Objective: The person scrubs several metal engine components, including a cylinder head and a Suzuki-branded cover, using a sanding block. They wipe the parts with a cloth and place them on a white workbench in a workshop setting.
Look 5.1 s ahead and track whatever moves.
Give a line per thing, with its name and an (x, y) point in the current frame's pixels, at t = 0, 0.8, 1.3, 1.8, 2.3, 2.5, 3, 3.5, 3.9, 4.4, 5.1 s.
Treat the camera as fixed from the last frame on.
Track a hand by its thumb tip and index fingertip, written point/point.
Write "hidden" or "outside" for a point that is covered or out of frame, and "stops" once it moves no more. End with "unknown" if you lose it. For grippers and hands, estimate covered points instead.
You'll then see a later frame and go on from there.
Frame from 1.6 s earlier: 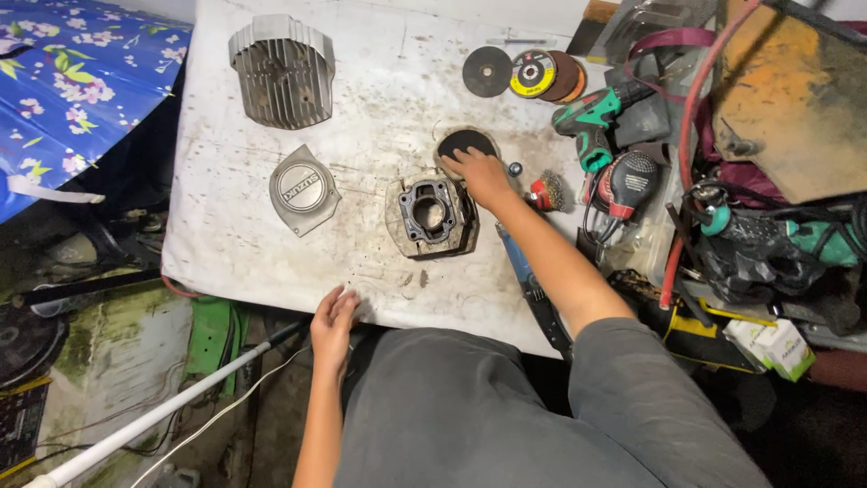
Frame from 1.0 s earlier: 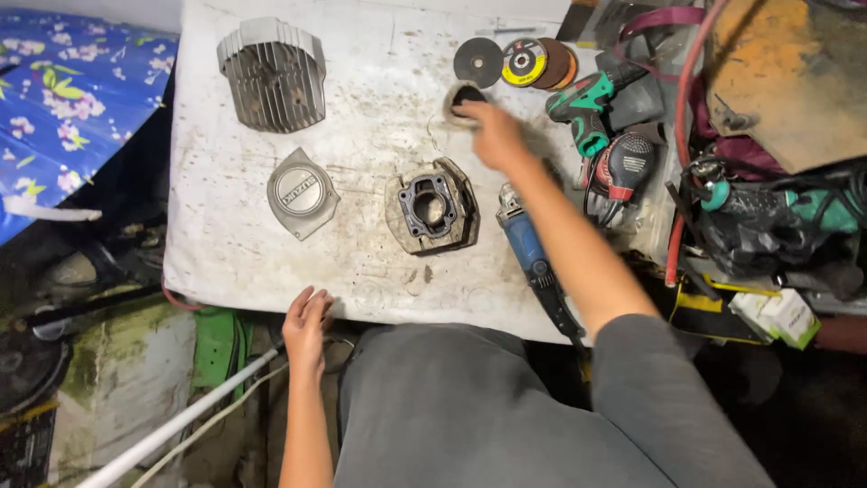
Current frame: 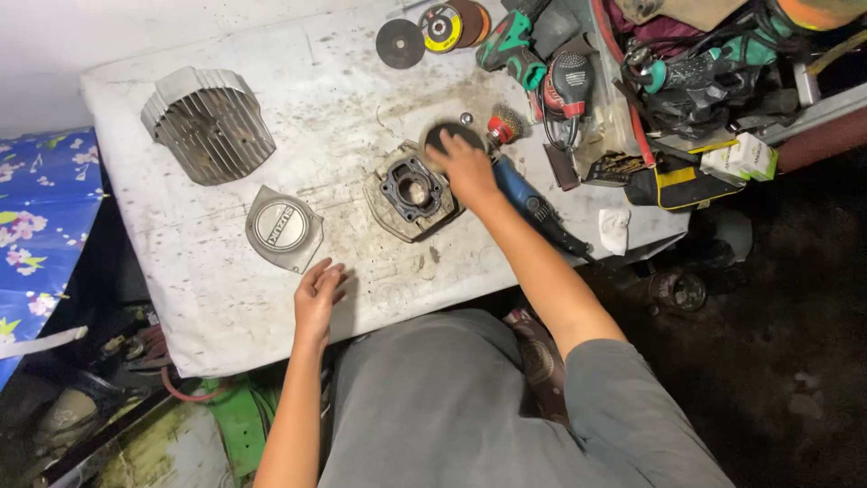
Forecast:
round wool buffing pad with black backing: (452, 146) (479, 200) (444, 141) (369, 211) (426, 226) (456, 239) (448, 237) (382, 148) (462, 201) (522, 239) (400, 196)
finned engine cylinder block with bore: (412, 191) (412, 191) (412, 191) (412, 191) (412, 191) (412, 191) (413, 188) (343, 100) (328, 83) stops
silver Suzuki engine cover: (283, 228) (283, 228) (283, 228) (283, 228) (283, 228) (283, 228) (283, 228) (283, 228) (283, 220) (283, 218) (366, 221)
left hand: (336, 272)/(328, 260) (340, 292)/(331, 284) (355, 305)/(341, 299) (339, 323)/(326, 319) (342, 280)/(328, 273) (376, 253)/(360, 247) (418, 228)/(379, 221) (333, 132)/(314, 141) (318, 225)/(240, 229) (326, 221)/(245, 214) (322, 223)/(364, 197)
right hand: (455, 166)/(426, 151) (483, 223)/(467, 192) (433, 148)/(434, 144) (386, 241)/(385, 229) (442, 211)/(422, 195) (468, 225)/(468, 203) (461, 224)/(454, 211) (390, 137)/(387, 125) (483, 191)/(469, 184) (537, 224)/(522, 219) (417, 226)/(375, 204)

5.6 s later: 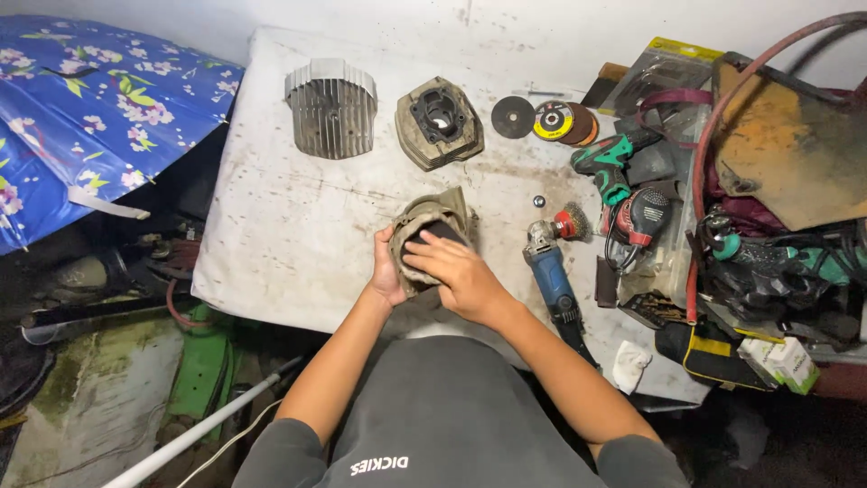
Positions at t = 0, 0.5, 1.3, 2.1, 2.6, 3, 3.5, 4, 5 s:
round wool buffing pad with black backing: (429, 245) (482, 201) (534, 206) (464, 197) (503, 182) (520, 194) (481, 237) (480, 202) (511, 206)
silver Suzuki engine cover: (433, 228) (431, 226) (431, 222) (434, 240) (434, 230) (432, 225) (434, 209) (439, 219) (458, 210)
left hand: (389, 224)/(433, 223) (393, 200)/(451, 203) (405, 215)/(441, 208) (428, 211)/(453, 222) (405, 193)/(454, 209) (390, 187)/(453, 203) (392, 181)/(441, 189) (413, 196)/(450, 208) (432, 179)/(468, 182)
right hand: (444, 275)/(404, 259) (490, 222)/(471, 197) (522, 218)/(509, 209) (477, 214)/(449, 200) (488, 203)/(469, 186) (492, 213)/(488, 193) (488, 252)/(468, 247) (456, 216)/(446, 211) (497, 231)/(497, 206)

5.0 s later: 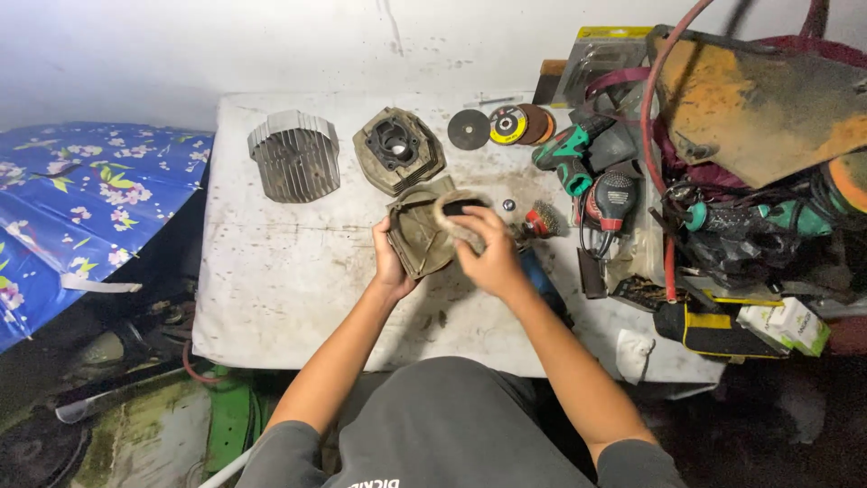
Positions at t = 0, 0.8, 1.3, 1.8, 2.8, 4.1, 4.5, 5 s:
round wool buffing pad with black backing: (466, 218) (449, 248) (468, 192) (419, 225) (513, 206) (451, 201) (440, 187) (443, 190)
silver Suzuki engine cover: (423, 230) (441, 187) (440, 204) (430, 170) (440, 225) (423, 244) (421, 240) (411, 232)
left hand: (385, 207)/(425, 203) (390, 183)/(429, 172) (405, 178)/(449, 168) (383, 175)/(424, 169) (395, 201)/(407, 188) (404, 203)/(419, 193) (406, 207)/(418, 195) (399, 213)/(407, 199)
right hand: (459, 245)/(452, 221) (473, 279)/(421, 264) (474, 216)/(460, 180) (424, 258)/(399, 229) (508, 226)/(501, 195) (447, 226)/(421, 199) (437, 224)/(405, 200) (428, 218)/(400, 197)

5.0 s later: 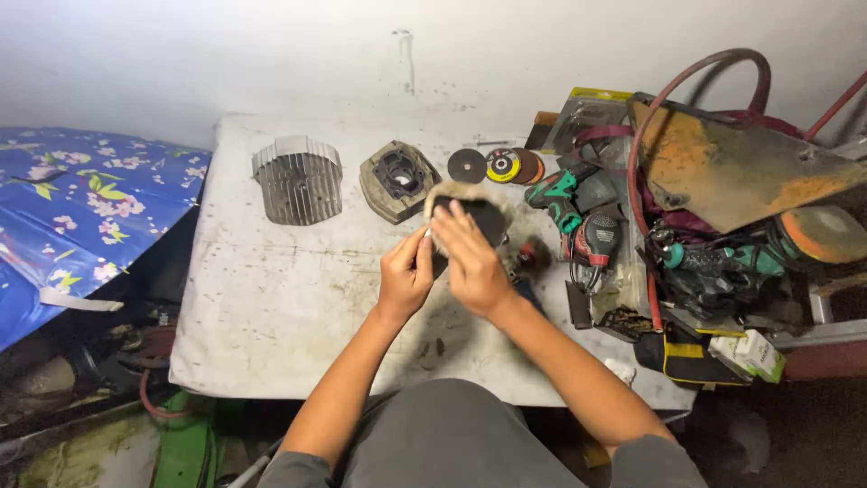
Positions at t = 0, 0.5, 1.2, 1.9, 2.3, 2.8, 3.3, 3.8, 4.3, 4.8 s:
round wool buffing pad with black backing: (467, 220) (507, 220) (477, 218) (439, 223) (449, 286) (415, 235) (496, 243) (466, 252) (499, 237) (510, 225)
silver Suzuki engine cover: (436, 258) (440, 242) (441, 259) (422, 260) (415, 242) (403, 239) (405, 218) (415, 220) (416, 215) (414, 226)
left hand: (426, 239)/(434, 226) (413, 235)/(423, 222) (419, 227)/(434, 213) (391, 201)/(424, 203) (394, 215)/(396, 200) (375, 207)/(398, 192) (370, 195)/(374, 184) (379, 208)/(400, 193) (376, 206)/(387, 189) (375, 210)/(394, 198)
right hand: (451, 245)/(428, 224) (520, 213)/(516, 184) (474, 251)/(446, 225) (436, 257)/(409, 227) (456, 314)/(423, 298) (408, 272)/(383, 246) (502, 270)/(493, 236) (456, 280)/(443, 245) (487, 260)/(475, 218) (504, 249)/(493, 212)

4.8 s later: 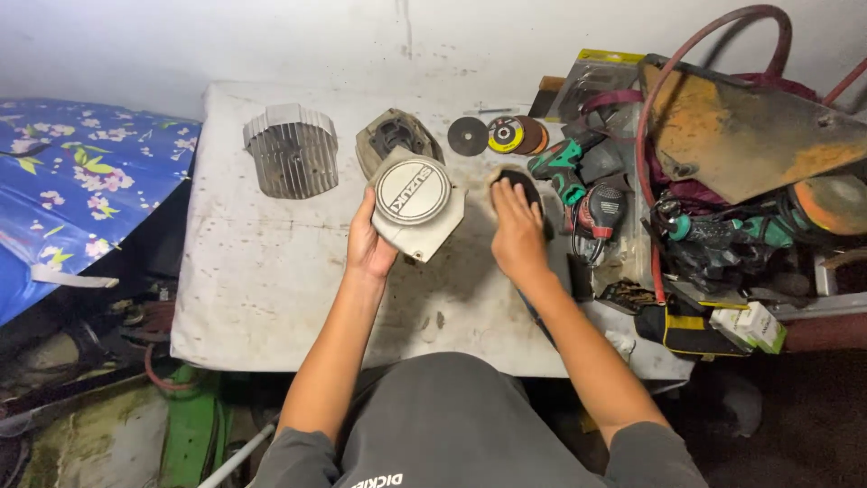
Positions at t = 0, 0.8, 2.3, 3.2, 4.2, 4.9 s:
round wool buffing pad with black backing: (513, 199) (491, 187) (469, 205) (437, 210) (503, 175) (477, 217)
silver Suzuki engine cover: (415, 201) (418, 223) (399, 220) (406, 234) (439, 223) (432, 219)
left hand: (373, 185)/(393, 172) (408, 220)/(399, 196) (396, 211)/(384, 192) (423, 238)/(419, 211) (429, 217)/(423, 201) (436, 230)/(429, 202)
right hand: (507, 224)/(496, 186) (489, 224)/(461, 190) (460, 238)/(433, 205) (434, 239)/(411, 208) (514, 179)/(516, 152) (461, 252)/(438, 222)

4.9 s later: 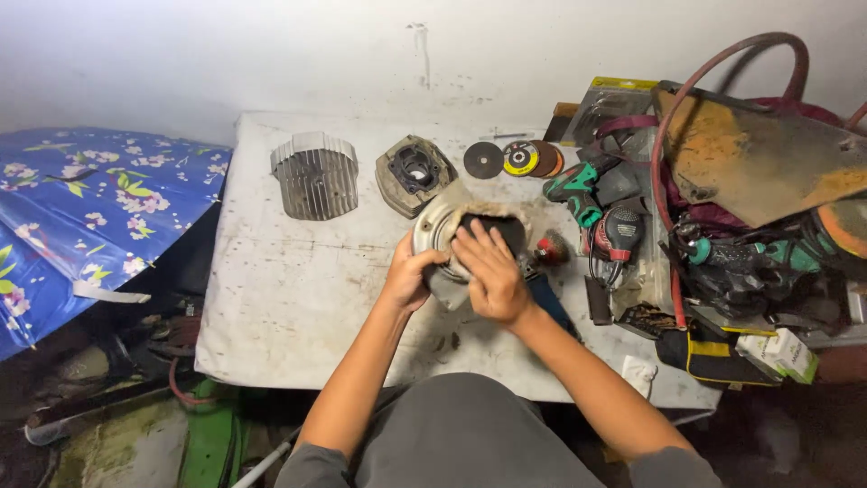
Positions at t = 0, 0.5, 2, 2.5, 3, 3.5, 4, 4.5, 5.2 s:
round wool buffing pad with black backing: (489, 240) (493, 210) (535, 218) (467, 200) (474, 214) (470, 229) (478, 222) (479, 205) (495, 187)
silver Suzuki engine cover: (446, 241) (448, 243) (428, 225) (446, 256) (448, 253) (443, 264) (452, 270) (455, 262) (444, 231)
left hand: (449, 253)/(442, 225) (416, 204)/(449, 211) (379, 194)/(418, 189) (426, 213)/(449, 216) (430, 216)/(449, 224) (432, 212)/(457, 228) (439, 218)/(456, 233) (433, 233)/(435, 261) (440, 246)/(434, 247)
right hand: (474, 274)/(451, 245) (465, 241)/(445, 211) (571, 208)/(548, 195) (452, 224)/(448, 185) (452, 233)/(448, 197) (443, 256)/(438, 219) (453, 253)/(445, 219) (481, 216)/(485, 192) (493, 205)/(481, 205)

